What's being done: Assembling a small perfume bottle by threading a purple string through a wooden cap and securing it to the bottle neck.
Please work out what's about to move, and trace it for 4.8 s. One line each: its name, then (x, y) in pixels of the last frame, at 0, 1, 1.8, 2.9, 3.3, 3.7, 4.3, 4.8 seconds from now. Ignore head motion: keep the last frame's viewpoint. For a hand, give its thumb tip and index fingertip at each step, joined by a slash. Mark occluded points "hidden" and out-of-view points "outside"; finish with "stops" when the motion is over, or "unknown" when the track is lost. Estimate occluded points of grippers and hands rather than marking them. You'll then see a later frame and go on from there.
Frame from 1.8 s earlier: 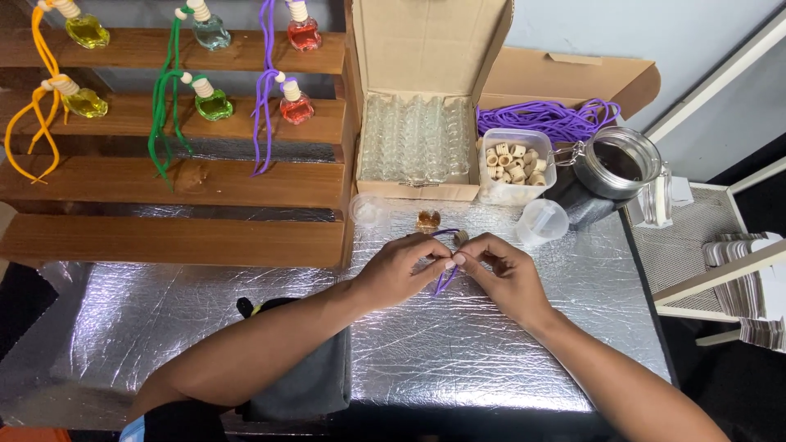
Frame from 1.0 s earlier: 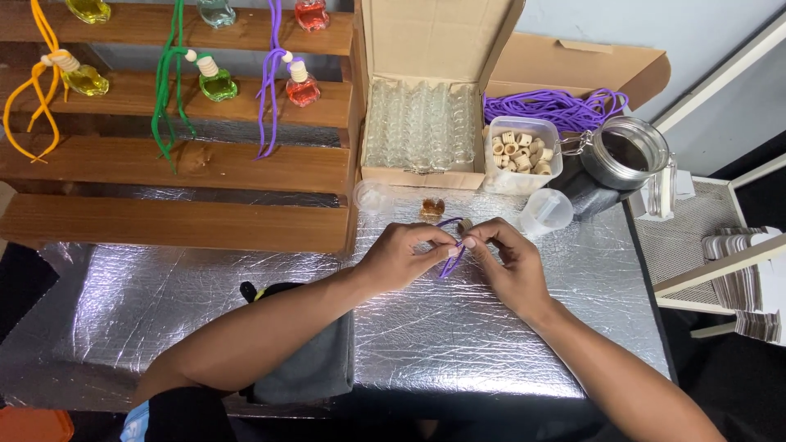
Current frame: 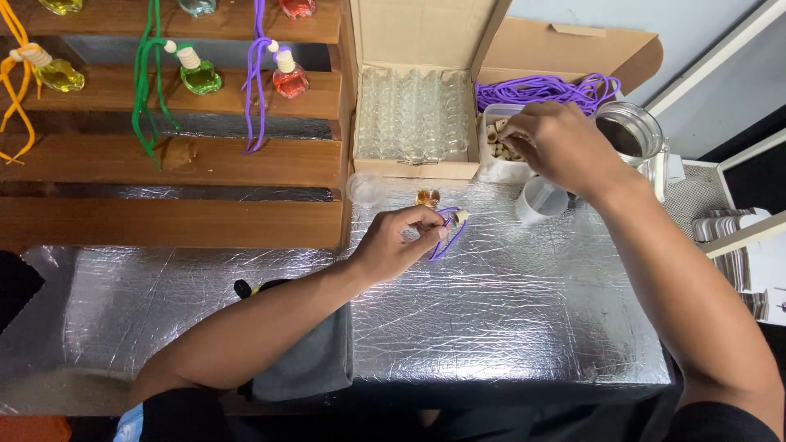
small wooden bead: hidden hidden (513, 132) (466, 208) (455, 219) (454, 220) (451, 225) (454, 228)
right hand: (507, 144)/(507, 140) (508, 140)/(504, 145) (496, 144)/(494, 133) (471, 211)/(464, 197) (461, 222)/(458, 209) (459, 226)/(454, 213) (456, 225)/(453, 219) (457, 228)/(454, 224)

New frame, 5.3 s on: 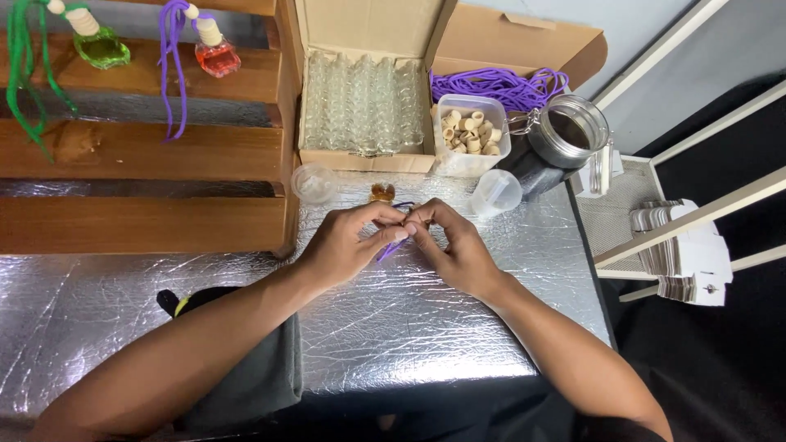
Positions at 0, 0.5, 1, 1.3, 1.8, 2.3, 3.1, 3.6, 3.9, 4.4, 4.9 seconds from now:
purple string: (393, 246) (399, 242) (404, 231) (405, 231) (403, 230) (407, 225) (394, 224) (392, 233) (394, 242) (396, 238) (407, 245)
left hand: (405, 234)/(410, 226) (401, 235)/(406, 231) (399, 236)/(404, 231) (398, 237)/(404, 232) (399, 235)/(405, 232) (400, 235)/(403, 230) (401, 230)/(406, 257) (397, 230)/(415, 243) (400, 234)/(416, 250) (406, 246)/(415, 264) (412, 260)/(416, 281)
right hand: (405, 227)/(404, 226) (412, 222)/(412, 222) (416, 220)/(416, 220) (417, 221)/(417, 220) (415, 223)/(415, 215) (420, 219)/(417, 215) (395, 272)/(387, 271) (411, 229)/(396, 243) (404, 225)/(396, 227) (403, 231)/(398, 229) (410, 218)/(407, 229)

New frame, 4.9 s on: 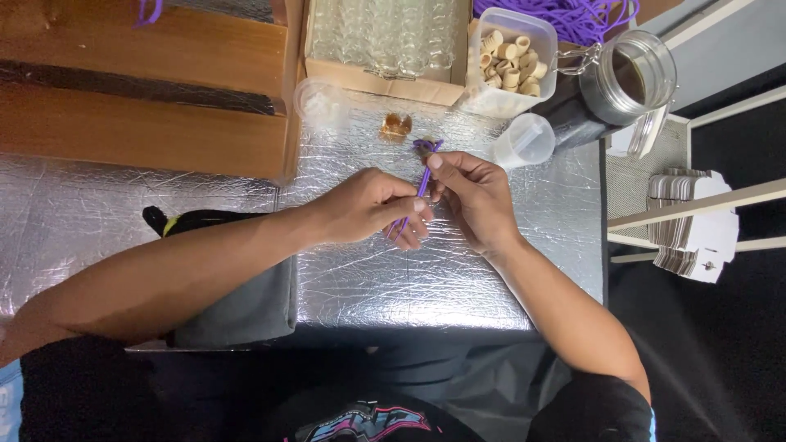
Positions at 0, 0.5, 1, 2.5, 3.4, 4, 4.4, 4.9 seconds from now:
purple string: (421, 188) (432, 189) (426, 203) (412, 210) (409, 211) (411, 209) (405, 205) (404, 198)
wooden bottle cap: (425, 149) (448, 128) (426, 135) (429, 137) (429, 141) (433, 146) (412, 148) (415, 152)
small wooden bead: (430, 161) (438, 148) (420, 156) (421, 156) (420, 158) (424, 160) (411, 168) hidden
left hand: (426, 206)/(426, 228) (425, 237)/(419, 254) (423, 184)/(422, 189) (422, 179)/(425, 179) (419, 190)/(424, 197) (421, 173)/(420, 180) (414, 153)/(414, 140) (407, 144)/(414, 146)
right hand: (429, 158)/(424, 169) (443, 149)/(434, 155) (418, 159)/(414, 161) (425, 161)/(421, 159) (425, 161)/(419, 164) (418, 160)/(413, 161) (413, 167)/(410, 173) (411, 170)/(407, 164)

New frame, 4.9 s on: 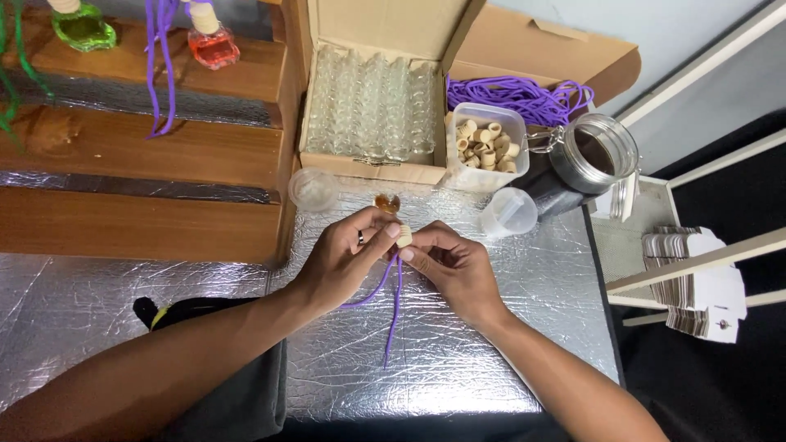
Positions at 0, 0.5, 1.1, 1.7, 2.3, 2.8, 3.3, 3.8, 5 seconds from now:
wooden bottle cap: (403, 235) (407, 232) (409, 227) (407, 225) (404, 222) (409, 220) (413, 227) (399, 226) (406, 217)
left hand: (394, 228)/(403, 229) (401, 266)/(412, 239) (406, 266)/(411, 271) (408, 261)/(412, 278) (406, 258)/(411, 274) (407, 261)/(410, 278) (414, 268)/(412, 288) (397, 234)/(395, 223) (405, 249)/(407, 252)
right hand: (400, 253)/(396, 246) (397, 253)/(392, 245) (402, 249)/(397, 247) (404, 244)/(399, 247) (400, 240)/(394, 245) (405, 238)/(398, 238) (407, 241)/(398, 238) (403, 245)/(401, 242) (406, 236)/(398, 238)

